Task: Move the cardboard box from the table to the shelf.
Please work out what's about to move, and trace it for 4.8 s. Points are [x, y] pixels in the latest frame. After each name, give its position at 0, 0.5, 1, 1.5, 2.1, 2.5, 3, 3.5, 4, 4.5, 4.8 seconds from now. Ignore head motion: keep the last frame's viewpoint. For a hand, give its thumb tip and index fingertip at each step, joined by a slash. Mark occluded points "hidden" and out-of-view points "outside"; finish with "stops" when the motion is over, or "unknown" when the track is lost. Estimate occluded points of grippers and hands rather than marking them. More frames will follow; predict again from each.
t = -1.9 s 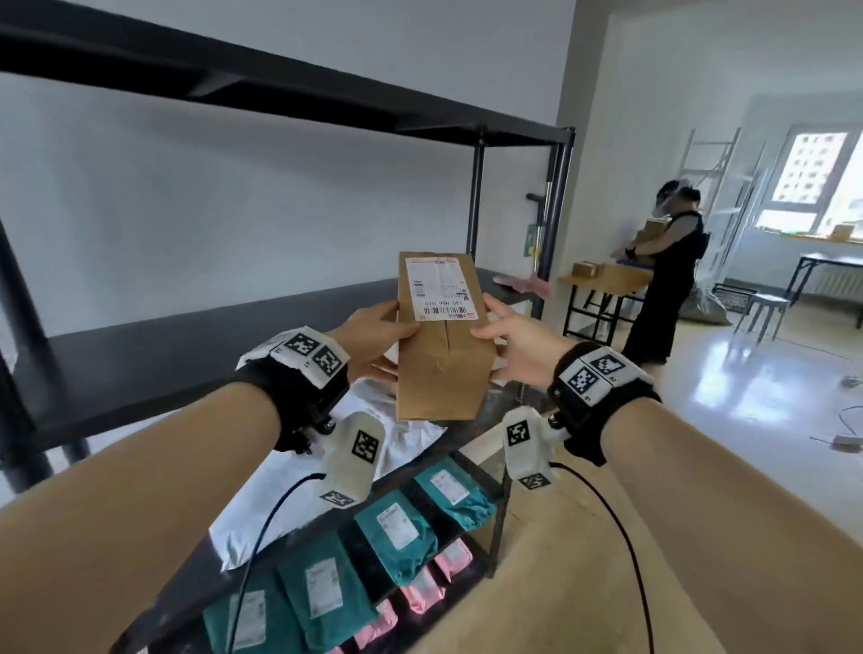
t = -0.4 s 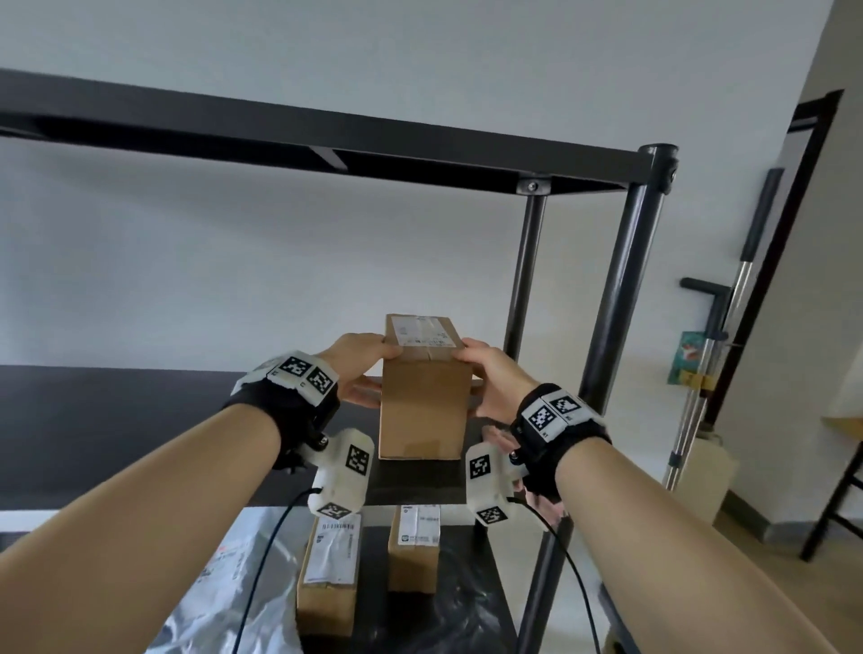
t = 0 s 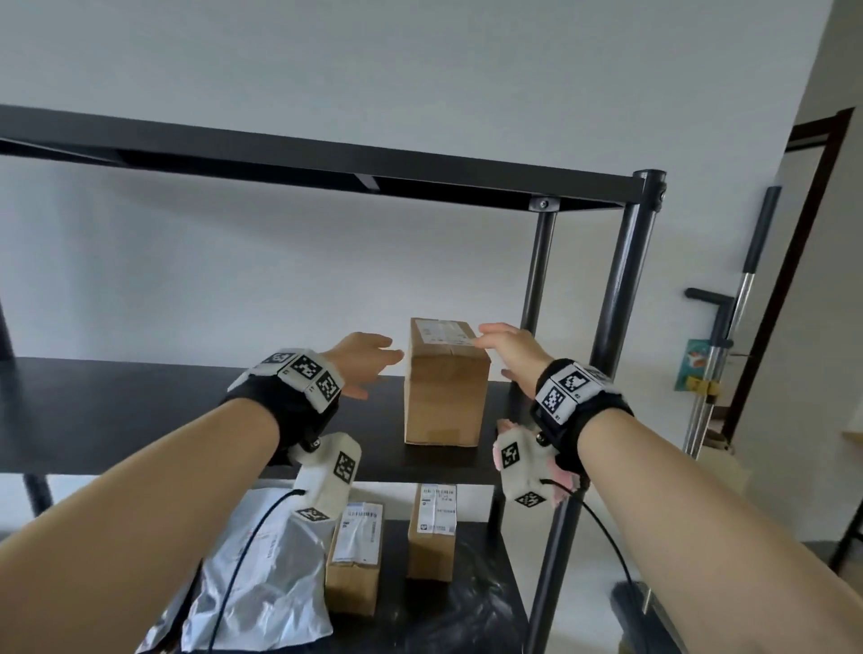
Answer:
left hand: [403, 351]/[393, 344] [120, 446]/[149, 439] outside outside outside outside outside outside outside outside outside
right hand: [471, 339]/[473, 327] [226, 441]/[249, 411] outside outside outside outside outside outside outside outside outside

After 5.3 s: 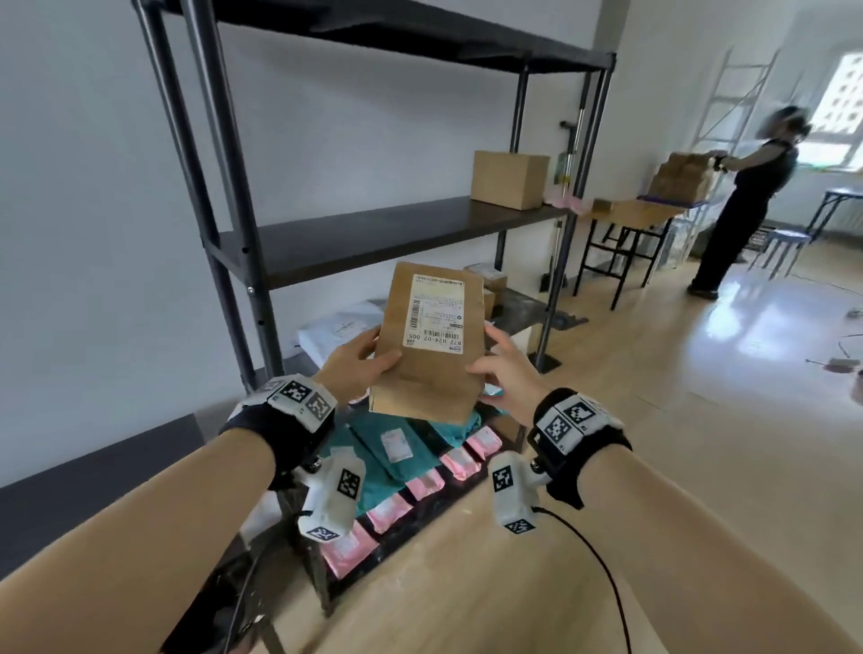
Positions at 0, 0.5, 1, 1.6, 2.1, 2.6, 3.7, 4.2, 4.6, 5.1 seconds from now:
cardboard box with yellowish label: [430, 342] [473, 220] [477, 187] [451, 194] [447, 197] [454, 190] stops
left hand: [402, 349]/[393, 323] [460, 203]/[460, 197] [477, 171]/[475, 173] [464, 166]/[450, 176] [458, 167]/[443, 176] [427, 193]/[414, 190] [53, 585]/[39, 593] outside outside outside
right hand: [466, 369]/[475, 327] [512, 225]/[517, 201] [513, 180]/[511, 169] [488, 174]/[479, 171] [484, 170]/[476, 166] [477, 183]/[463, 171] [138, 482]/[103, 484] outside outside outside

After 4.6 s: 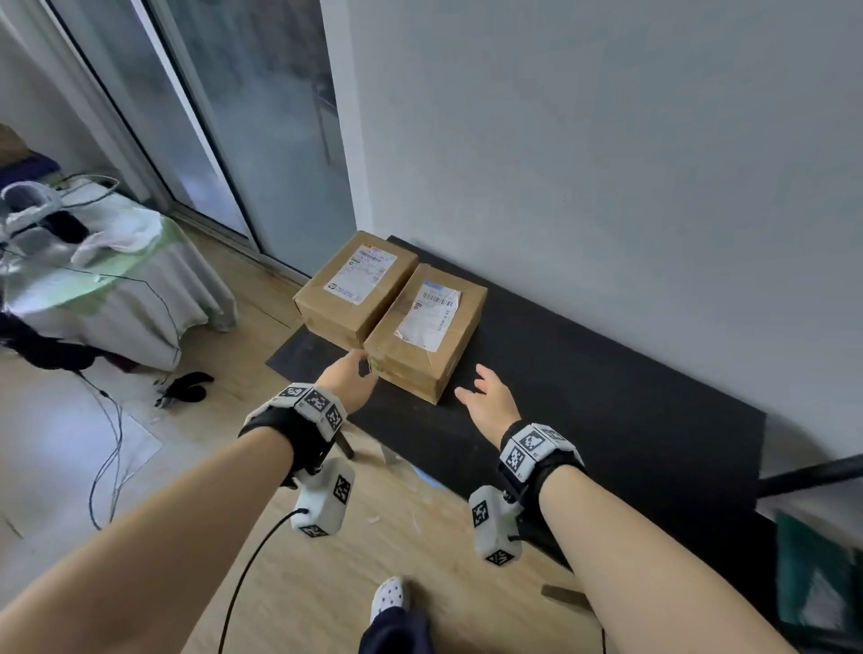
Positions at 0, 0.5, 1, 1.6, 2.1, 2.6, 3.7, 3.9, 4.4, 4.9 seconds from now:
cardboard box with blue-marked label: [426, 329] [427, 328] [469, 350] [756, 593] outside hidden hidden hidden hidden hidden
left hand: [376, 370]/[367, 352] [376, 351]/[370, 337] [424, 350]/[420, 350] [714, 632]/[698, 586] unknown
right hand: [457, 390]/[476, 365] [427, 366]/[454, 341] [474, 394]/[499, 368] outside unknown

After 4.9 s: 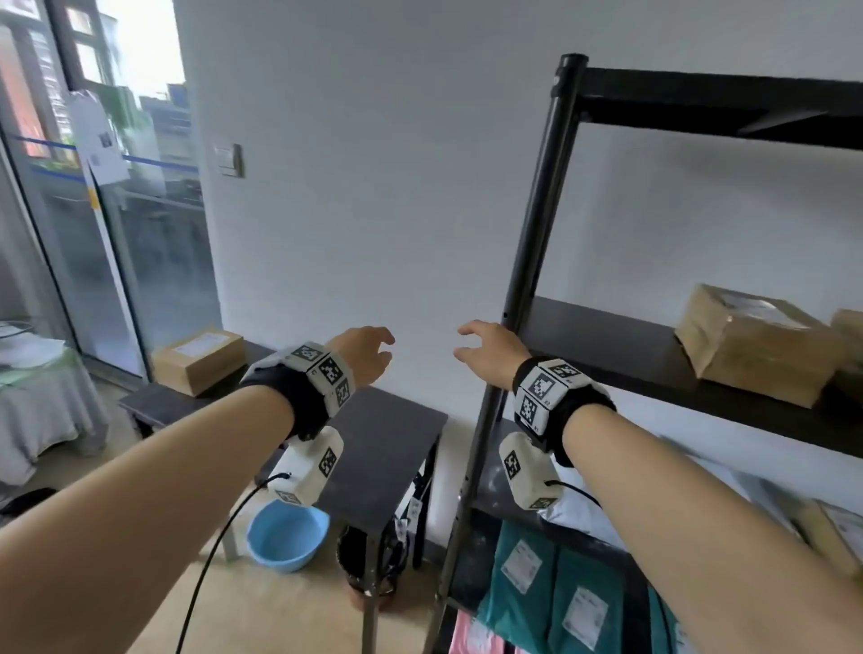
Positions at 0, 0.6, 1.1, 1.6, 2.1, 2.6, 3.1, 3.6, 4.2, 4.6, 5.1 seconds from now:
cardboard box with red handwriting: [198, 360] [198, 360] [198, 360] [198, 360] [204, 359] [243, 366] [318, 437] [485, 457] [628, 331] [622, 320] [615, 317]
left hand: [387, 347]/[393, 336] [192, 407]/[198, 397] [140, 386]/[146, 384] [136, 349]/[142, 350] [168, 351]/[173, 353] [201, 358]/[210, 355] [246, 436]/[279, 415] [394, 437]/[434, 413] [585, 300]/[584, 301] [596, 291]/[591, 298] [602, 322]/[594, 313]
right hand: [456, 348]/[458, 331] [250, 393]/[252, 380] [215, 369]/[218, 364] [195, 358]/[208, 358] [194, 363]/[219, 362] [222, 376]/[252, 374] [287, 460]/[319, 453] [463, 484]/[506, 489] [650, 330]/[667, 333] [653, 298]/[666, 311] [665, 303]/[668, 312]

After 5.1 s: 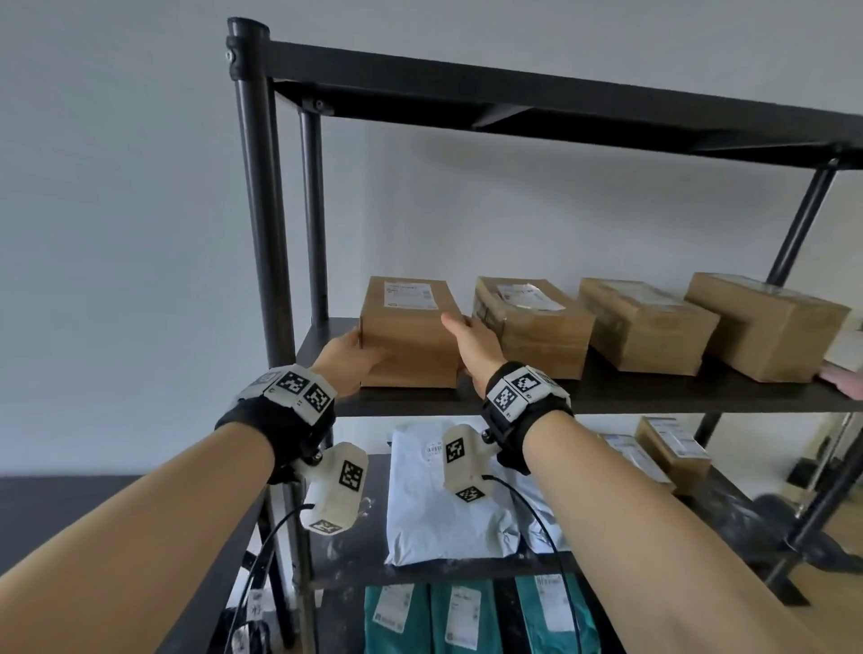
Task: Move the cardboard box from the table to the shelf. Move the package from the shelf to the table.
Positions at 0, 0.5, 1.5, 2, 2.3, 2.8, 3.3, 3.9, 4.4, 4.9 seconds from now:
cardboard box with red handwriting: [409, 332] [401, 378] stops
large pale grey mailer package: [442, 499] [442, 499] [442, 499] [448, 495] [448, 492] [449, 487] [448, 488] [446, 505] [431, 585] outside
left hand: [389, 350]/[381, 339] [375, 444]/[360, 420] [435, 495]/[417, 473] [449, 510]/[428, 464] [440, 499]/[434, 467] [436, 479]/[423, 467] [425, 480]/[405, 462] [411, 505]/[404, 488] [374, 599]/[368, 570] outside
right hand: [446, 315]/[453, 319] [467, 433]/[479, 414] [464, 495]/[474, 464] [455, 509]/[464, 454] [464, 492]/[464, 456] [479, 478]/[475, 458] [478, 471]/[492, 450] [493, 492]/[501, 471] [504, 584]/[501, 534] outside

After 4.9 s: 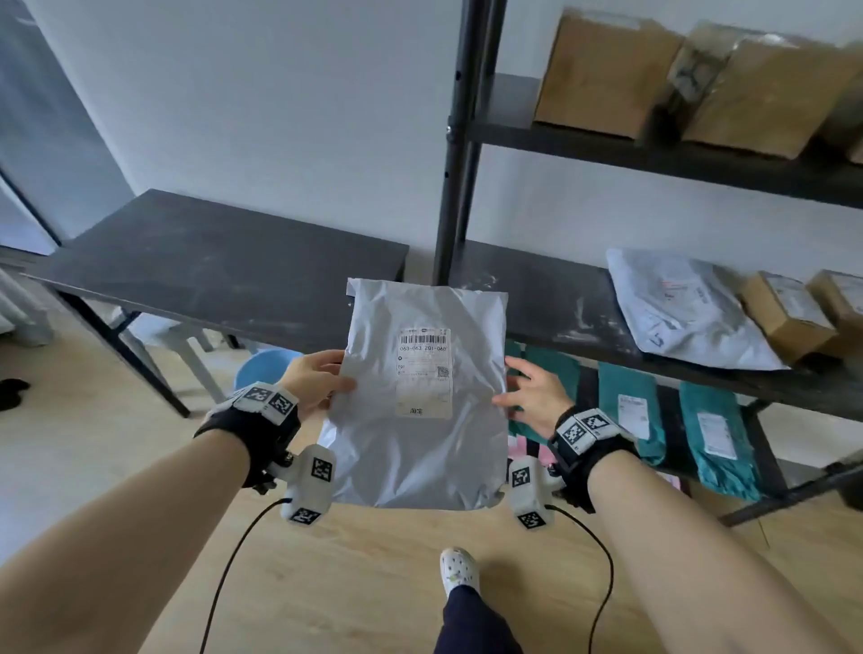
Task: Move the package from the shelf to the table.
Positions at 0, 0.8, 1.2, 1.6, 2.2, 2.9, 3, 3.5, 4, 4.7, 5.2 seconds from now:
large pale grey mailer package: [421, 394] [224, 299] [186, 264] [161, 252] [159, 255] [159, 242] [159, 242] [159, 242] hidden hidden hidden
left hand: [354, 387]/[358, 361] [137, 281]/[138, 259] [98, 234]/[103, 219] [74, 215]/[90, 204] [78, 215]/[96, 209] [131, 215]/[151, 219] [144, 228]/[167, 235] [251, 293]/[273, 301] [426, 329]/[434, 334] [601, 313]/[603, 312] [645, 300]/[639, 295]
right hand: [492, 405]/[498, 361] [274, 281]/[271, 257] [218, 239]/[226, 222] [174, 223]/[190, 211] [158, 225]/[183, 218] [180, 234]/[198, 230] [189, 247]/[207, 244] [285, 336]/[307, 328] [454, 368]/[474, 364] [666, 355]/[675, 355] [740, 321]/[733, 319]

